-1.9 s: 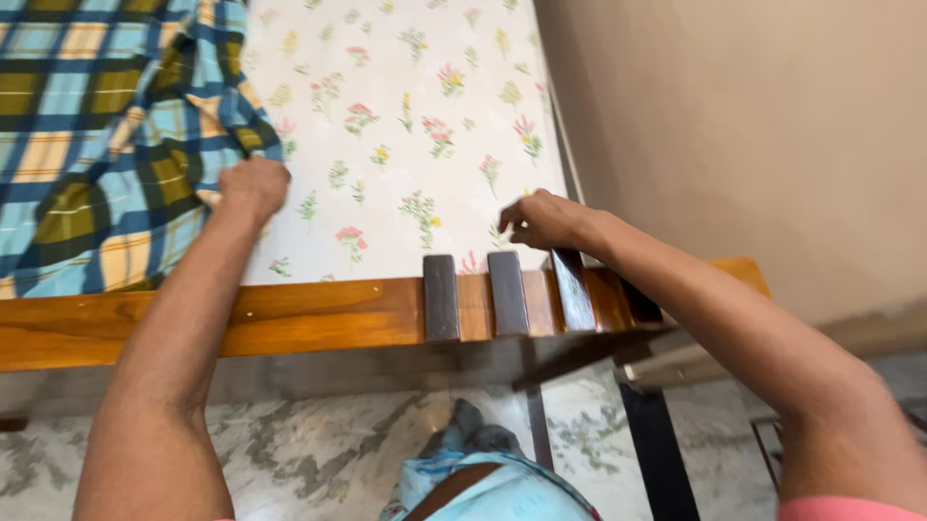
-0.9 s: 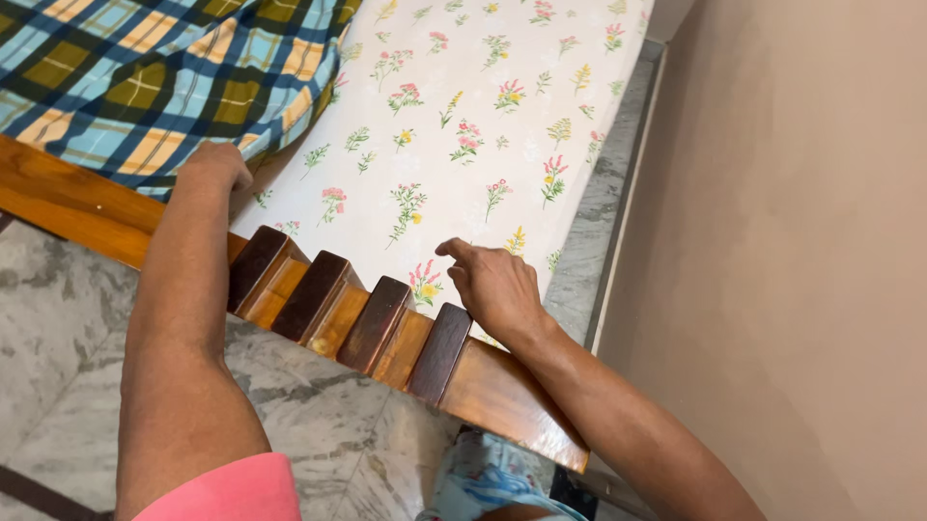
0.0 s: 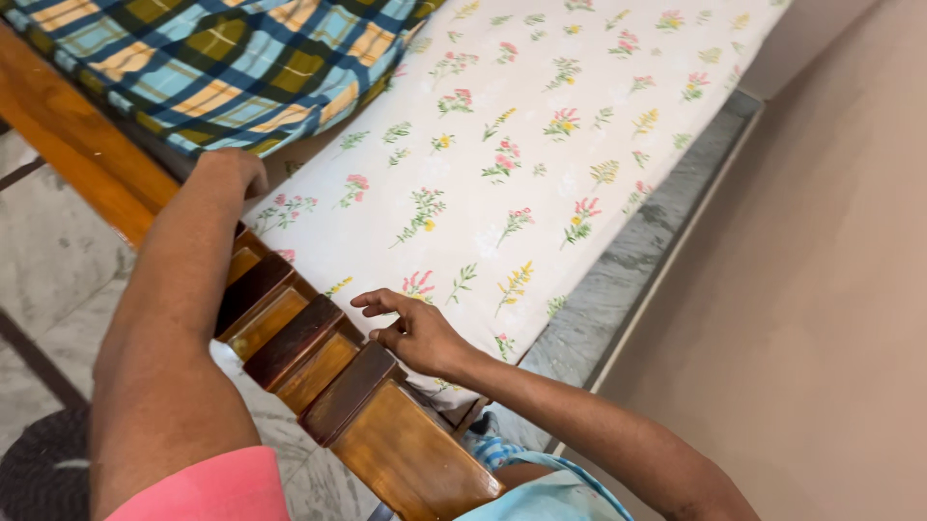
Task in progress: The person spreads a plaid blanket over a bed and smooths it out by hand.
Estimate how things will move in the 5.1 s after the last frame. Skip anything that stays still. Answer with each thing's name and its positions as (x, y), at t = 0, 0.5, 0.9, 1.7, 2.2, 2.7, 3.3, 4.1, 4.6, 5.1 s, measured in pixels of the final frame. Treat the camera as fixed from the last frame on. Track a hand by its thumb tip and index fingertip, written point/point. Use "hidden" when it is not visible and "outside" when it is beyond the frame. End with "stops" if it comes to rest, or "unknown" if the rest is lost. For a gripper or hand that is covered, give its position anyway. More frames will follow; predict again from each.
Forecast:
blue and green plaid blanket: (225, 58) (271, 44) outside outside outside outside outside (341, 29) (348, 72) (339, 38)
left hand: (246, 195)/(245, 193) (251, 193)/(252, 182) (238, 205)/(242, 187) (236, 201)/(245, 177) (246, 191)/(254, 167) (300, 199)/(276, 190) (306, 232)/(271, 228) (324, 271)/(293, 289) (322, 257)/(319, 267) (289, 270)/(288, 262)
right hand: (377, 334)/(357, 299) (378, 254)/(362, 234) (409, 181)/(392, 173) (325, 130)/(304, 113) (331, 117)/(329, 115) (348, 144)/(348, 147) (399, 113)/(398, 115) (441, 149)/(437, 147) (470, 105)/(466, 109) (436, 55)/(423, 59)

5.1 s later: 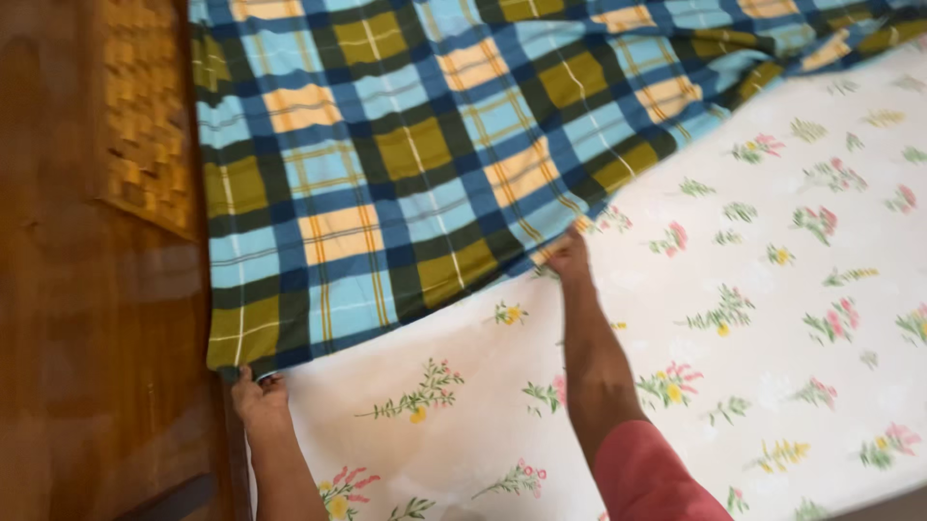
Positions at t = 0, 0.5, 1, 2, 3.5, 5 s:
blue and green plaid blanket: (463, 130) (481, 165) (493, 214) (328, 329) (197, 392) (196, 376)
left hand: (235, 366)/(243, 350) (210, 421)/(216, 399) (223, 456)/(236, 453) outside outside outside
right hand: (568, 210)/(552, 201) (622, 293)/(605, 278) (653, 342)/(635, 334) (527, 455)/(515, 440) (417, 423)/(419, 420) (419, 488)/(418, 480)

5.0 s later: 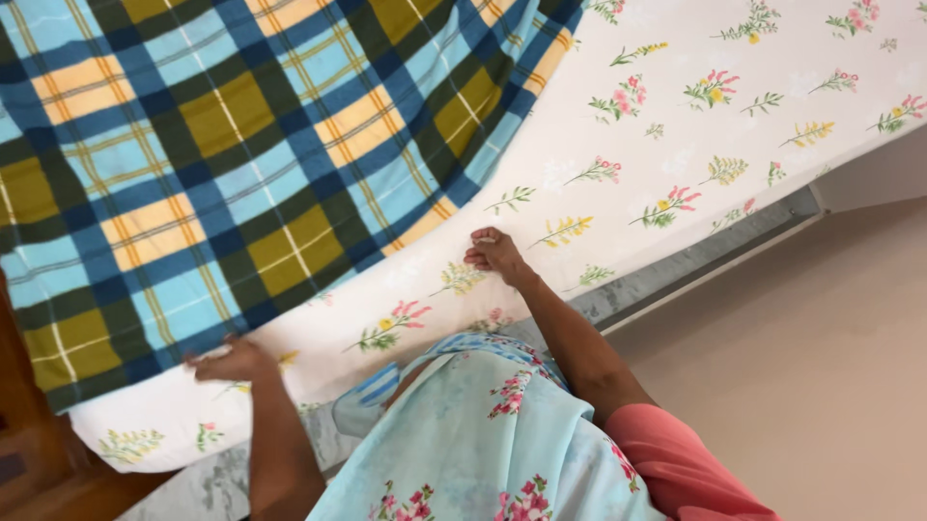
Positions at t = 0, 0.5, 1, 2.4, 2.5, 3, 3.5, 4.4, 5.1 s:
blue and green plaid blanket: (253, 152) (275, 161) (272, 148) (326, 47) (332, 53) (401, 80) (422, 92) (406, 56) (416, 70)
left hand: (191, 345)/(181, 342) (432, 233)/(434, 226) (427, 213)/(427, 206) (438, 223)/(442, 218) (436, 229)/(442, 219) (431, 234)/(432, 223) (447, 237)/(441, 218) (503, 193)/(506, 176) (506, 213)/(509, 205)
right hand: (478, 241)/(475, 238) (532, 243)/(525, 239) (531, 239)/(525, 236) (555, 80)/(547, 79) (560, 75)/(554, 73) (584, 58)/(574, 65) (619, 96)/(621, 88) (567, 132)/(556, 132) (581, 161)/(573, 157)

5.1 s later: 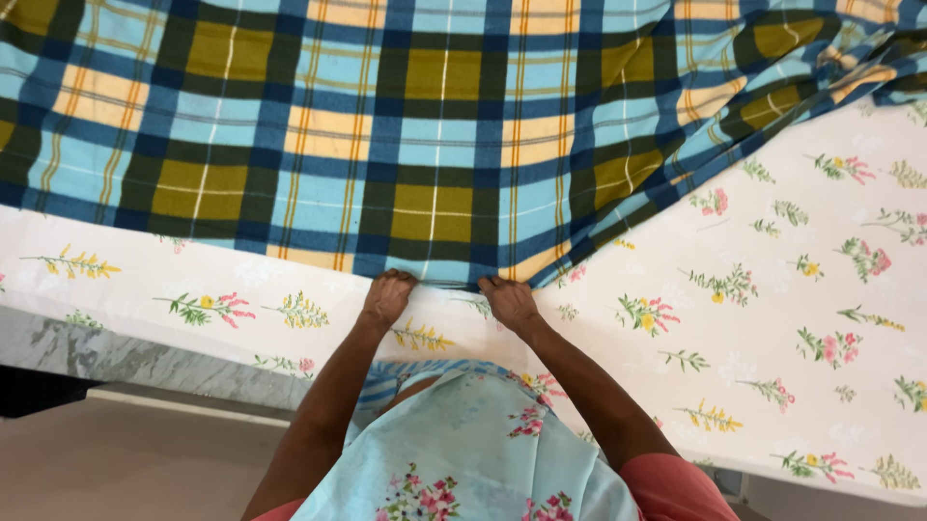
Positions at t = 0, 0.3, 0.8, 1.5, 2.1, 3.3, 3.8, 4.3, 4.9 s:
blue and green plaid blanket: (406, 123) (411, 143) (422, 110) (410, 101) (437, 54) (473, 138) (497, 140) (520, 113) (555, 101)
left hand: (401, 287)/(412, 283) (415, 291)/(429, 274) (484, 284)/(487, 281) (480, 304)/(483, 299) (478, 292)/(484, 288) (546, 302)/(546, 284) (582, 272)/(583, 266) (589, 286)/(603, 272) (583, 286)/(592, 272)
right hand: (487, 291)/(484, 283) (512, 290)/(499, 281) (581, 271)/(578, 262) (578, 303)/(578, 295) (565, 322)/(572, 302) (627, 357)/(617, 328) (632, 357)/(620, 331) (655, 281)/(645, 254) (697, 222)/(680, 212)

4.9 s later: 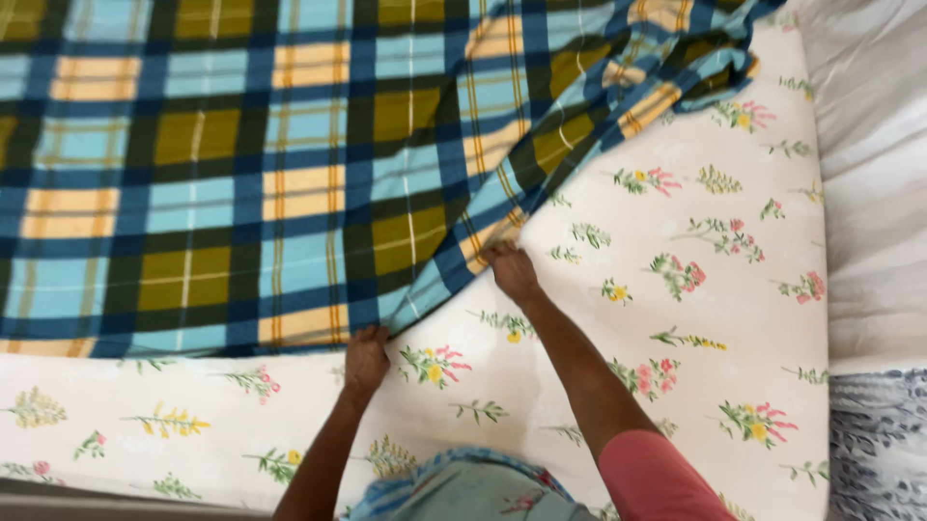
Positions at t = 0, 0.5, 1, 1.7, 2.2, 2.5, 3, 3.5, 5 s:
blue and green plaid blanket: (304, 159) (336, 189) (345, 214) (359, 232) (362, 228) (351, 197) (352, 184) (416, 187) (438, 213)
left hand: (377, 345)/(386, 329) (391, 334)/(399, 321) (398, 342)/(402, 338) (396, 359)/(399, 353) (452, 339)/(452, 320) (452, 337)/(454, 332) (453, 348)/(453, 336) (498, 331)/(504, 321) (506, 347)/(506, 343)
right hand: (499, 262)/(483, 253) (540, 228)/(534, 224) (571, 276)/(571, 275) (575, 313)/(573, 306) (500, 322)/(490, 312) (504, 322)/(496, 320) (507, 334)/(495, 328) (586, 301)/(573, 290) (621, 338)/(611, 331)

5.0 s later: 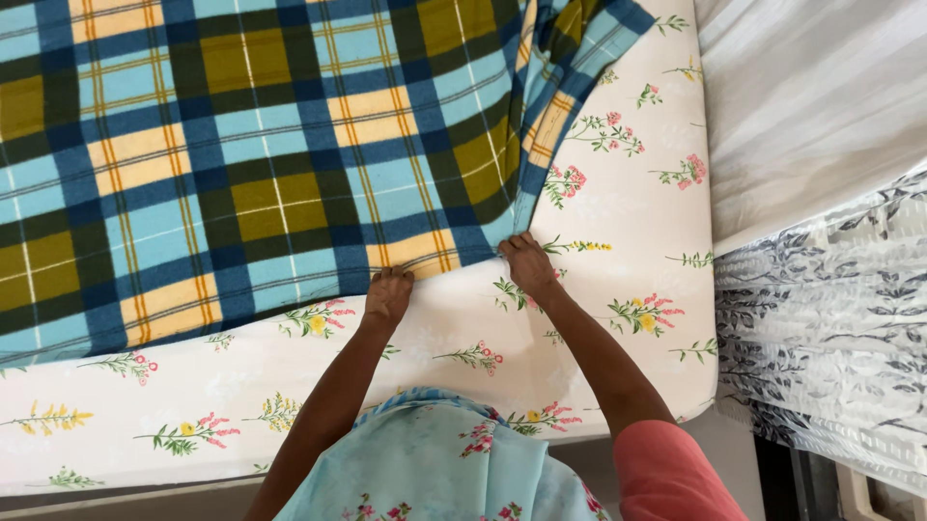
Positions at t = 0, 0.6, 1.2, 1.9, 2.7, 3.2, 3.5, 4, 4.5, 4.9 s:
blue and green plaid blanket: (275, 152) (248, 162) (228, 158) (250, 146) (293, 172) (316, 162) (330, 143) (353, 120) (346, 112) (373, 134)
left hand: (403, 284)/(403, 280) (401, 306)/(405, 293) (407, 332)/(406, 294) (414, 328)/(404, 290) (465, 347)/(454, 314) (504, 284)/(508, 259) (506, 270)/(505, 255) (504, 262)/(504, 258) (507, 264)/(510, 261) (514, 266)/(513, 269)
right hand: (512, 255)/(502, 250) (515, 280)/(503, 270) (509, 306)/(502, 273) (508, 304)/(500, 269) (515, 316)/(501, 275) (548, 252)/(536, 244) (573, 198)/(568, 180) (577, 161)/(559, 137) (598, 157)/(586, 153) (639, 197)/(626, 192)

